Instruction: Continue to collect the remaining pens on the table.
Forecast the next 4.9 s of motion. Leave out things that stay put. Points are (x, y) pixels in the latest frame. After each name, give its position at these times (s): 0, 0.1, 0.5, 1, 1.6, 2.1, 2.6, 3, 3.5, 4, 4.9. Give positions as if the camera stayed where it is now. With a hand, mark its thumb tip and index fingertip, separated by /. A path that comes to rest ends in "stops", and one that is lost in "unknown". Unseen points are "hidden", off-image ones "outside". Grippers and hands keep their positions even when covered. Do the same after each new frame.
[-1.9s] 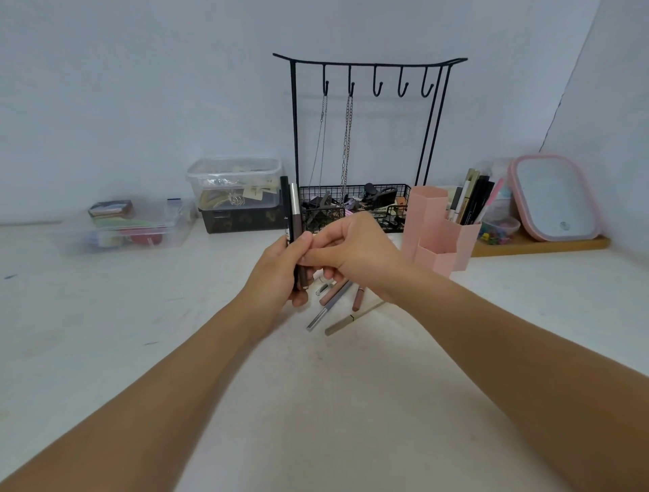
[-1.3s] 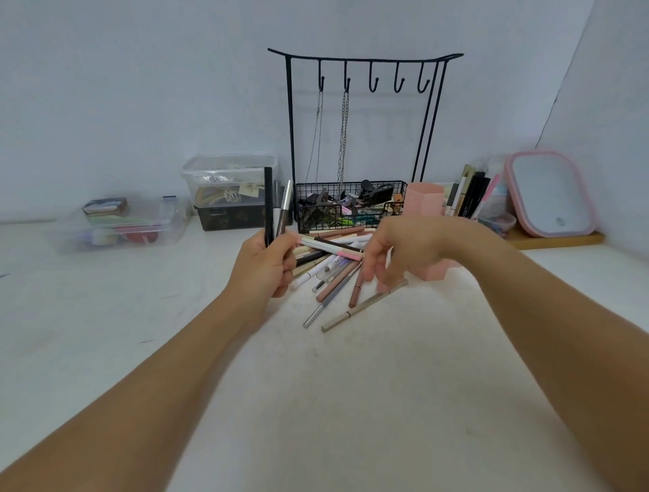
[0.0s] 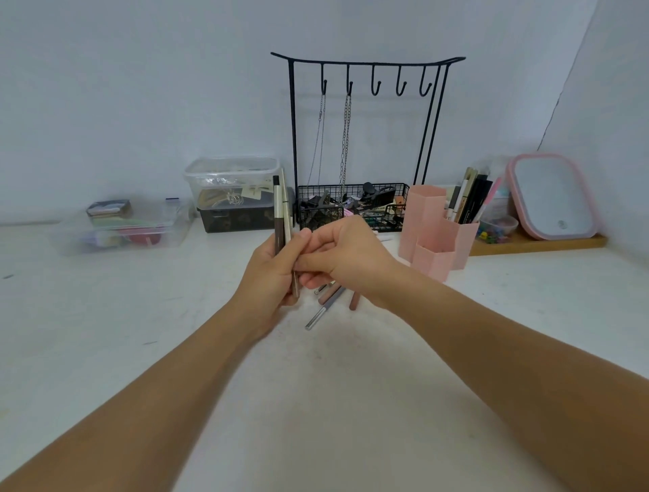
bunch of assorted pens: (284, 229) (284, 229) (271, 225) (281, 225) (296, 233) (301, 242) (281, 230) (268, 227) (261, 226) (257, 222) (245, 217)
brown pen with silver cap: (280, 233) (282, 234) (270, 235) (277, 237) (293, 241) (296, 249) (276, 240) (263, 237) (257, 237) (255, 231) hidden
beige pen with dark bands: (288, 229) (288, 231) (272, 225) (283, 221) (301, 225) (305, 226) (282, 224) (269, 221) (261, 222) (255, 216) hidden
rose-brown pen: (356, 299) (356, 299) (356, 299) (363, 292) (326, 209) (310, 241) (290, 230) (275, 228) (267, 226) (263, 219) (251, 219)
cream pen with tan cap: hidden hidden hidden hidden hidden hidden (334, 249) (334, 248) (333, 216) (304, 189) (250, 202)
left hand: (307, 229)/(310, 243) (303, 232)/(308, 249) (296, 222)/(304, 250) (312, 234)/(306, 252) (328, 240)/(313, 271) (334, 262)/(325, 268) (311, 234)/(303, 258) (301, 233)/(287, 256) (293, 232)/(298, 251) (297, 219)/(301, 226) (282, 226)/(271, 249)
right hand: (295, 265)/(300, 266) (296, 267)/(301, 272) (359, 270)/(348, 265) (368, 287)/(358, 284) (322, 223)/(319, 231) (306, 251)/(318, 249) (356, 244)/(365, 241) (352, 256)/(358, 251) (374, 193)/(370, 193) (346, 196)/(342, 197) (347, 258)/(343, 261)

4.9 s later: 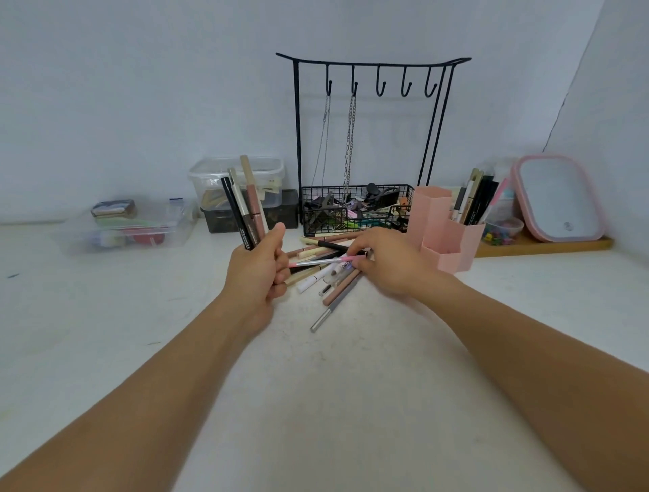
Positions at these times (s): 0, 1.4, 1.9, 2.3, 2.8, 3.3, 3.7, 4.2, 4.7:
bunch of assorted pens: (249, 218) (265, 225) (270, 222) (262, 222) (272, 223) (266, 220) (266, 221) (272, 223) (293, 233)
cream pen with tan cap: (256, 203) (277, 208) (281, 209) (272, 209) (282, 207) hidden hidden hidden hidden
white pen with pink cap: (327, 261) (270, 226) (271, 217) (262, 215) (274, 216) (267, 213) (265, 215) (276, 217) hidden
black pen with gold cap: (333, 246) (333, 246) (341, 244) (319, 183) (298, 230) (285, 221) (285, 224) (289, 223) hidden
slim grey pen with silver cap: (337, 301) (337, 301) (337, 301) (337, 301) (337, 301) (337, 301) (355, 307) (345, 243) (313, 226)
left hand: (287, 226)/(276, 250) (301, 238)/(300, 258) (311, 238)/(292, 263) (300, 229)/(302, 253) (313, 231)/(309, 248) (301, 235)/(302, 253) (299, 230)/(297, 235) (309, 231)/(297, 254) (342, 262)/(326, 266)
right hand: (351, 260)/(347, 262) (330, 248)/(332, 250) (364, 259)/(355, 266) (332, 229)/(337, 217) (305, 265)/(300, 249) (299, 278)/(302, 273) (370, 296)/(355, 286) (370, 264)/(364, 264) (312, 252)/(311, 254)

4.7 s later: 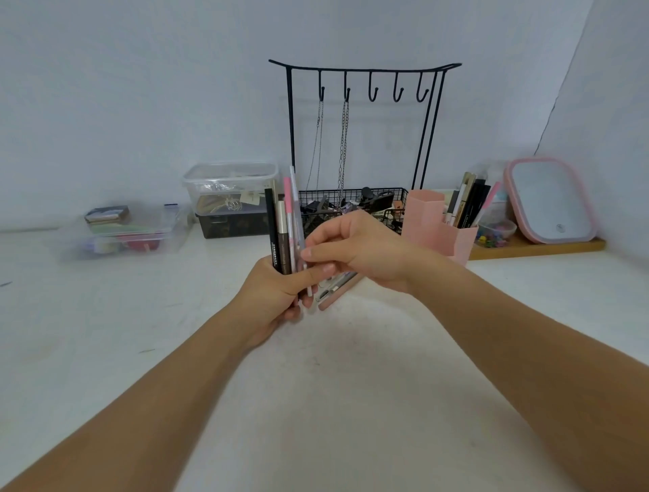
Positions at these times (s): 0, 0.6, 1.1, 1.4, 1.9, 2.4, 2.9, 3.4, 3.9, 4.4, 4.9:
bunch of assorted pens: (286, 238) (265, 230) (263, 233) (266, 232) (280, 233) (282, 237) (267, 230) (268, 234) (269, 232) (286, 242) (300, 240)
slim grey pen with silver cap: (301, 233) (275, 224) (273, 228) (280, 230) hidden hidden hidden hidden hidden hidden hidden
white pen with clear cap: (336, 273) (336, 273) (340, 271) (340, 271) (317, 220) (297, 246) (282, 230) (282, 234) (284, 232) hidden hidden
lilac pen: hidden hidden hidden hidden (337, 273) (337, 273) (337, 273) (335, 277) (331, 214) (305, 248) (315, 251)
left hand: (335, 266)/(320, 271) (302, 238)/(289, 256) (303, 238)/(292, 261) (308, 241)/(292, 270) (318, 240)/(308, 263) (323, 258)/(318, 270) (308, 239)/(298, 253) (308, 240)/(299, 259) (315, 240)/(301, 260) (330, 271)/(320, 273) (334, 266)/(323, 278)
right hand: (305, 257)/(305, 259) (342, 247)/(335, 238) (347, 269)/(337, 265) (347, 267)/(344, 265) (314, 229)/(316, 227) (301, 249)/(300, 254) (345, 269)/(337, 264) (347, 272)/(344, 270) (331, 226)/(329, 221) (304, 260)/(307, 248) (285, 243)/(295, 215)

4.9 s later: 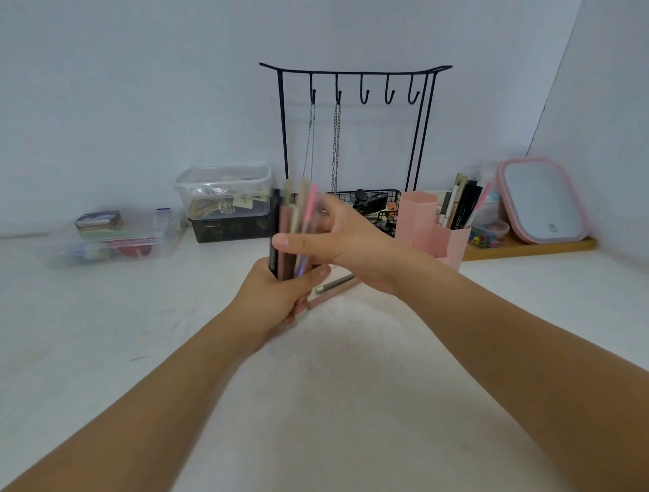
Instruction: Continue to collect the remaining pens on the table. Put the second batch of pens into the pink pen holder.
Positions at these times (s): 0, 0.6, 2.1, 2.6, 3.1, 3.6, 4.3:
bunch of assorted pens: (292, 243) (335, 233) (274, 237) (293, 251) (308, 261) (340, 235) (419, 169)
lilac pen: (305, 256) (339, 252) hidden hidden hidden hidden hidden
grey pen with silver tip: (339, 283) (339, 283) (333, 213) (307, 243) hidden hidden hidden
left hand: (327, 270)/(316, 282) (327, 282)/(336, 268) (311, 249)/(317, 271) (328, 264)/(320, 293) (341, 295)/(331, 307) (328, 278)/(332, 260) (301, 279)/(308, 268)
right hand: (277, 247)/(287, 218) (309, 190)/(309, 217) (333, 212)/(328, 202) (310, 236)/(304, 232) (288, 245)/(278, 233) (309, 215)/(313, 229) (394, 142)/(397, 152)

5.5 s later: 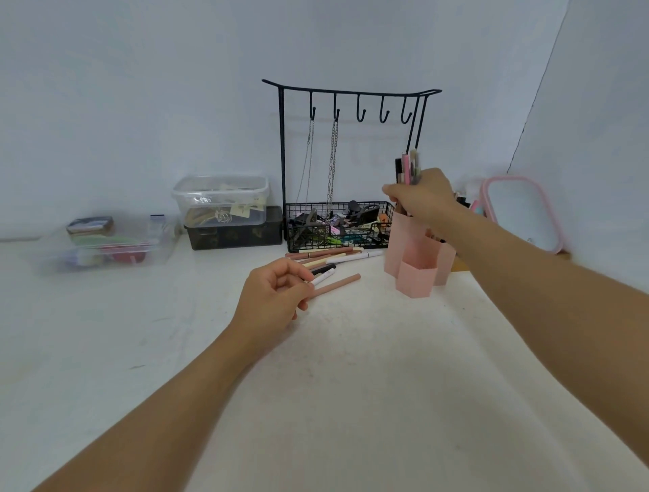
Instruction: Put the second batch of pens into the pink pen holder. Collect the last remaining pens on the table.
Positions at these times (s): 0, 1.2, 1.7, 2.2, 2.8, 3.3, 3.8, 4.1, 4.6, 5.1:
bunch of assorted pens: (408, 191) (408, 208) stops
white pen with dark band: (357, 258) hidden (328, 262) (295, 227) (259, 252) (226, 244) (252, 250) (250, 251) (266, 252) (274, 257)
dusty pink pen: (332, 287) (332, 287) (332, 287) (332, 287) (332, 287) (328, 290) (305, 300) (302, 297) (288, 256) (282, 256)
left hand: (307, 288)/(311, 283) (268, 267)/(264, 256) (262, 305)/(280, 265) (263, 266)/(276, 254) (261, 250)/(262, 247) (226, 237)/(246, 247) (252, 249)/(272, 257) (250, 249)/(269, 258) (278, 263)/(282, 261) (288, 271)/(290, 262)
right hand: (388, 188)/(397, 195) (352, 247)/(334, 244) (350, 259)/(334, 259) (297, 214)/(296, 189) (292, 243)/(291, 244) (321, 292)/(316, 285) (313, 293)/(320, 292) (297, 305)/(311, 302) (283, 228)/(276, 258) (285, 241)/(280, 233)

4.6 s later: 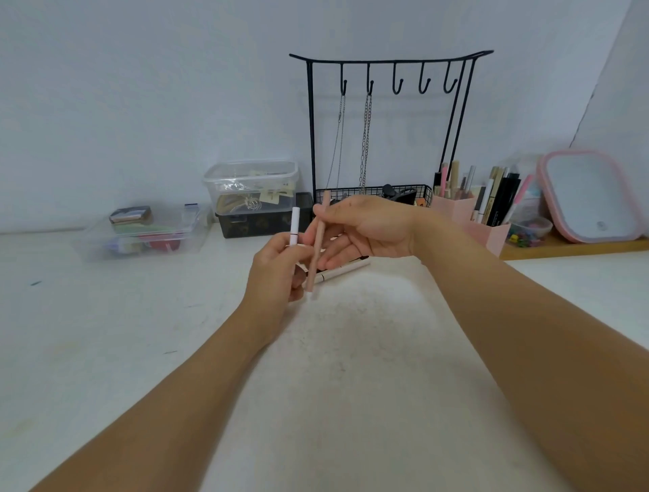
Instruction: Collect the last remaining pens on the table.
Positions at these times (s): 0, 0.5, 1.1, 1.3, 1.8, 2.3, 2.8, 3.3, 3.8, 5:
white pen with dark band: (294, 237) (303, 243) (263, 232) (249, 234) (278, 231) (270, 229) (243, 229) (257, 228) (286, 234) (263, 232)
dusty pink pen: (318, 241) (312, 243) (255, 228) (242, 232) (271, 227) (264, 229) (237, 232) (252, 230) (280, 237) (256, 232)
white pen with dark band: (340, 271) (340, 271) (340, 271) (327, 283) (305, 233) (274, 229) (245, 230) (261, 228) (289, 233) (267, 233)
slim pale gold pen: (321, 278) (321, 278) (321, 278) (321, 278) (321, 278) (321, 278) (315, 278) (330, 235) (294, 232) (270, 222)
left hand: (308, 249)/(312, 247) (318, 258)/(320, 248) (262, 218)/(286, 242) (258, 233)/(276, 248) (296, 230)/(301, 247) (284, 231)/(289, 241) (263, 230)/(268, 249) (286, 226)/(285, 252) (329, 247)/(311, 258) (294, 243)/(280, 264)
right hand: (312, 212)/(305, 244) (315, 226)/(310, 218) (335, 273)/(331, 266) (332, 281)/(329, 276) (307, 222)/(302, 221) (298, 231)/(297, 233) (332, 276)/(327, 268) (334, 245)/(337, 251) (299, 248)/(300, 252) (346, 268)/(341, 263)

